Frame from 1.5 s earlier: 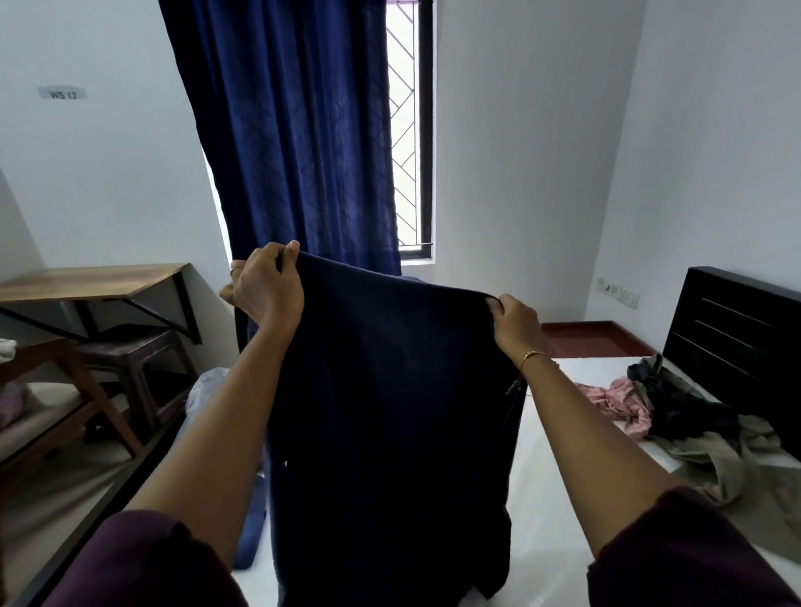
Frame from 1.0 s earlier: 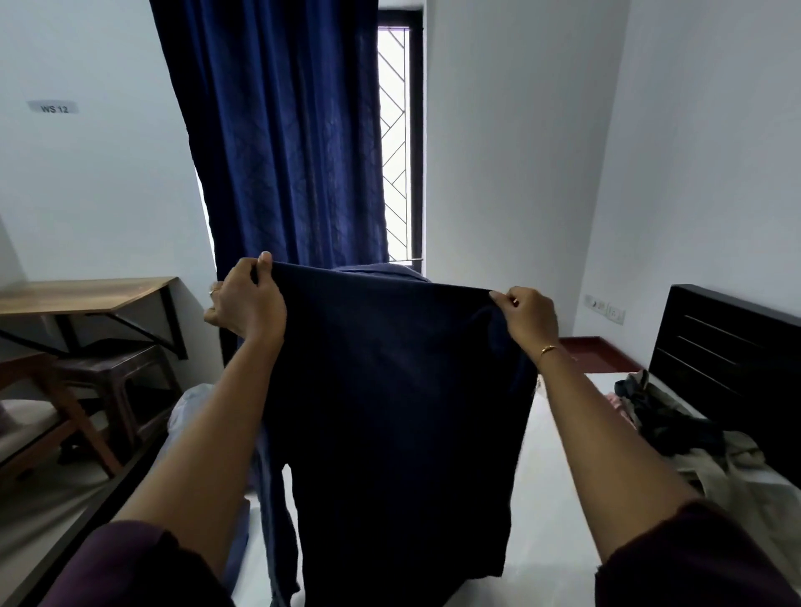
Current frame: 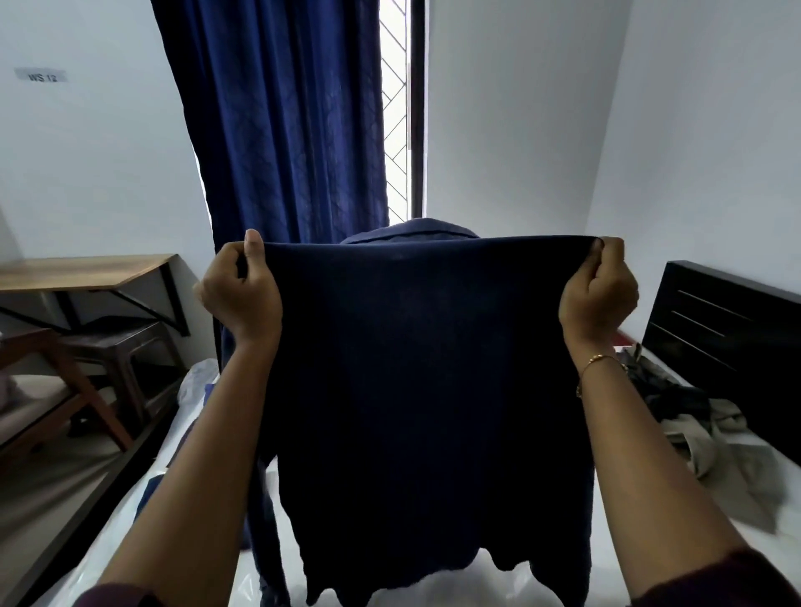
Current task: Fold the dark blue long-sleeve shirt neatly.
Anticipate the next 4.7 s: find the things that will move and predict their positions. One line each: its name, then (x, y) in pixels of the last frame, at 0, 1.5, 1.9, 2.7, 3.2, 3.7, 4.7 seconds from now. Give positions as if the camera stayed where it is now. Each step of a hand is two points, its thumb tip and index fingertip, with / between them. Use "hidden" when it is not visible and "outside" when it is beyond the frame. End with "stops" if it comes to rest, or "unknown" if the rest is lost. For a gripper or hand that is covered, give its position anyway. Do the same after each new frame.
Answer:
dark blue long-sleeve shirt: (425, 407) (416, 450) (414, 442) (405, 432) (415, 444) (420, 435) (396, 459)
left hand: (230, 232)/(242, 270) (352, 365)/(347, 374) (361, 352)/(355, 360) (441, 401)/(440, 401) (473, 435)/(470, 426) (495, 469)/(496, 441) (435, 455)/(429, 459)
right hand: (586, 247)/(571, 260) (472, 386)/(475, 392) (466, 369)/(470, 375) (490, 425)/(496, 420) (524, 461)/(512, 437) (550, 441)/(554, 453) (440, 505)/(450, 488)

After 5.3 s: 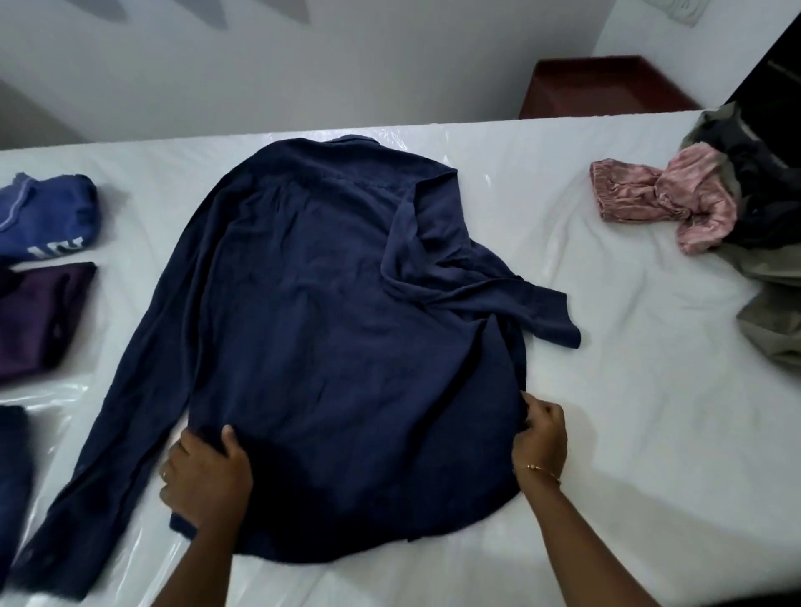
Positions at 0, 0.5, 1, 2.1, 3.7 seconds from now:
dark blue long-sleeve shirt: (344, 350) (324, 341) (339, 349) (354, 348) (335, 320)
left hand: (222, 434)/(191, 446) (202, 458)/(210, 445) (169, 487)/(178, 470) (299, 564)/(292, 539) (399, 273)/(431, 287)
right hand: (518, 435)/(514, 396) (461, 398)/(463, 400) (558, 426)/(564, 418) (479, 496)/(482, 493) (400, 320)/(399, 317)

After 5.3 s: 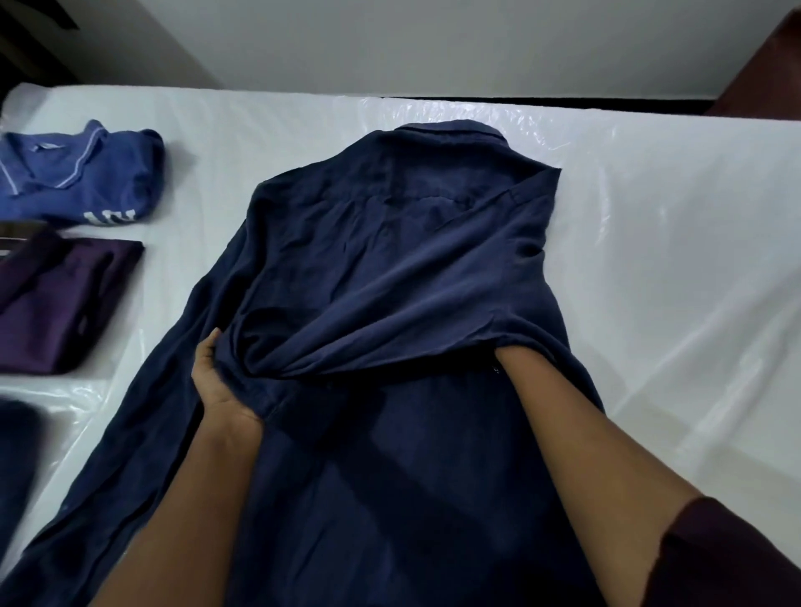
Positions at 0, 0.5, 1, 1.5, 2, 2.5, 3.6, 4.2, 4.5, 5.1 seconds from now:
dark blue long-sleeve shirt: hidden hidden (379, 392) (388, 418) (393, 407) (389, 435) (359, 449) (356, 445) (349, 441) (352, 397)

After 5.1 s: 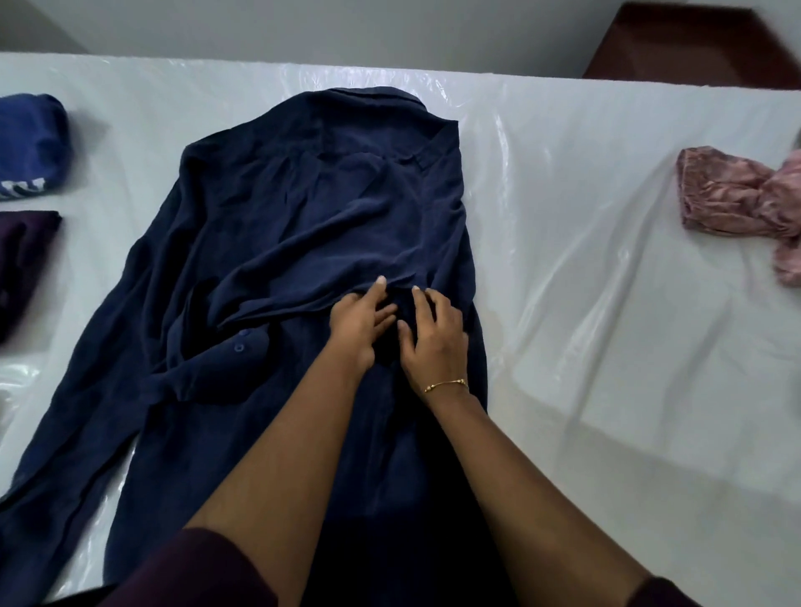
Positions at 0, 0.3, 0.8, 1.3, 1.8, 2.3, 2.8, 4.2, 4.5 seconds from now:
dark blue long-sleeve shirt: (313, 338) (341, 334) (312, 336) (333, 323) (335, 317) (322, 334) (338, 338) (337, 307) (338, 302)
left hand: (368, 281)/(366, 289) (297, 257)/(297, 252) (220, 262)/(230, 278) (306, 238)/(292, 244) (247, 195)/(254, 210) (226, 203)/(206, 232) (172, 341)/(152, 366) (79, 386)/(22, 366) (19, 337)/outside
right hand: (387, 323)/(408, 290) (375, 312)/(398, 283) (334, 298)/(352, 261) (366, 245)/(381, 223) (348, 263)/(369, 227) (295, 274)/(310, 249) (231, 417)/(242, 364) (238, 286)/(219, 279) (193, 265)/(183, 245)

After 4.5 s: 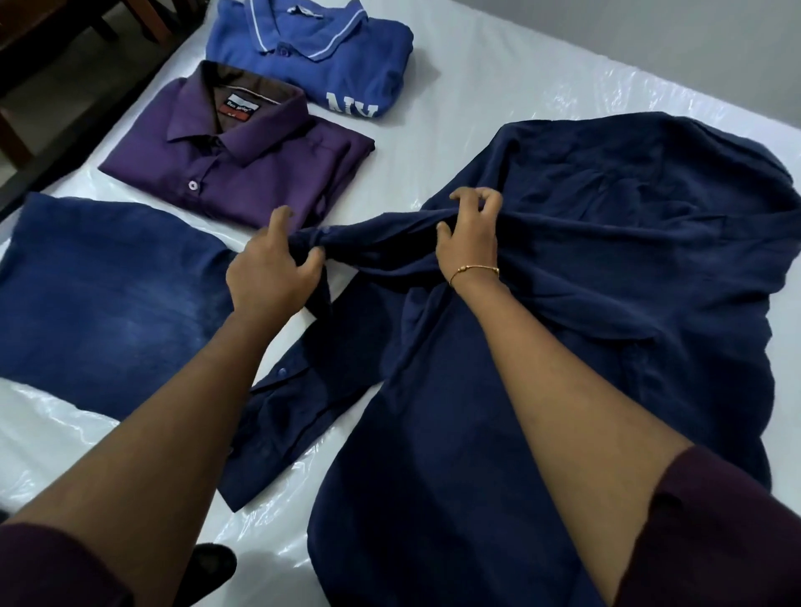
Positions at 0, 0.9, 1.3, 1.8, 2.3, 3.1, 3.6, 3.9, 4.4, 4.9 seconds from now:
dark blue long-sleeve shirt: (569, 344) (545, 332) (548, 334) (549, 336) (527, 360) (530, 361) (522, 371) (539, 367) (517, 346) (486, 349)
left hand: (306, 241)/(277, 215) (293, 224)/(289, 256) (242, 192)/(240, 193) (239, 185)/(254, 183) (536, 216)/(547, 227) (476, 241)/(452, 243) (490, 256)/(470, 266) (594, 271)/(593, 240) (610, 339)/(611, 297) (608, 381)/(574, 291)

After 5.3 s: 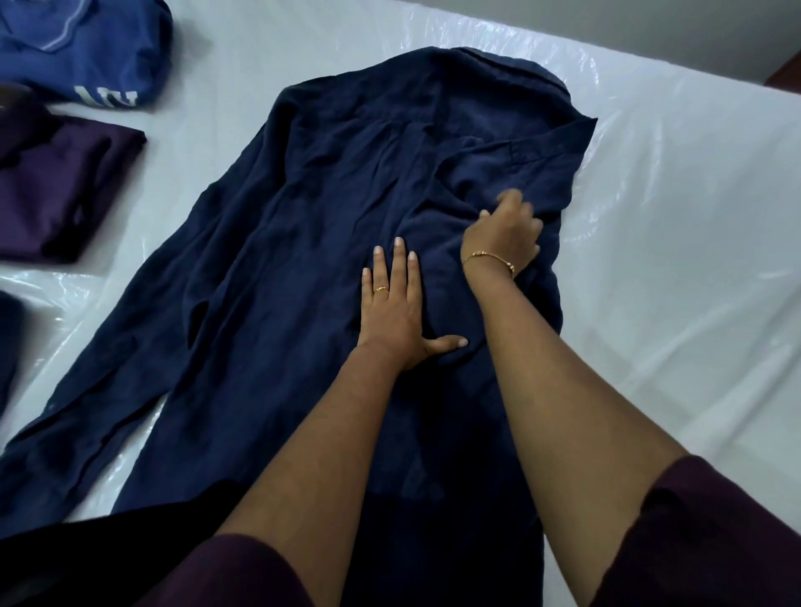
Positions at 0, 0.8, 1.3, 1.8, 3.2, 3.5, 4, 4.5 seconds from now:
dark blue long-sleeve shirt: (350, 319) (393, 316) (390, 291) (369, 289) (395, 327) (383, 356) (386, 408) (393, 388)
left hand: (452, 337)/(395, 250) (215, 196)/(215, 203) (248, 120)/(245, 131) (204, 96)/(186, 128) (311, 231)/(300, 256) (258, 338)/(220, 345) (401, 400)/(409, 395) (353, 320)/(363, 323)
right hand: (467, 209)/(478, 197) (286, 218)/(300, 192) unknown

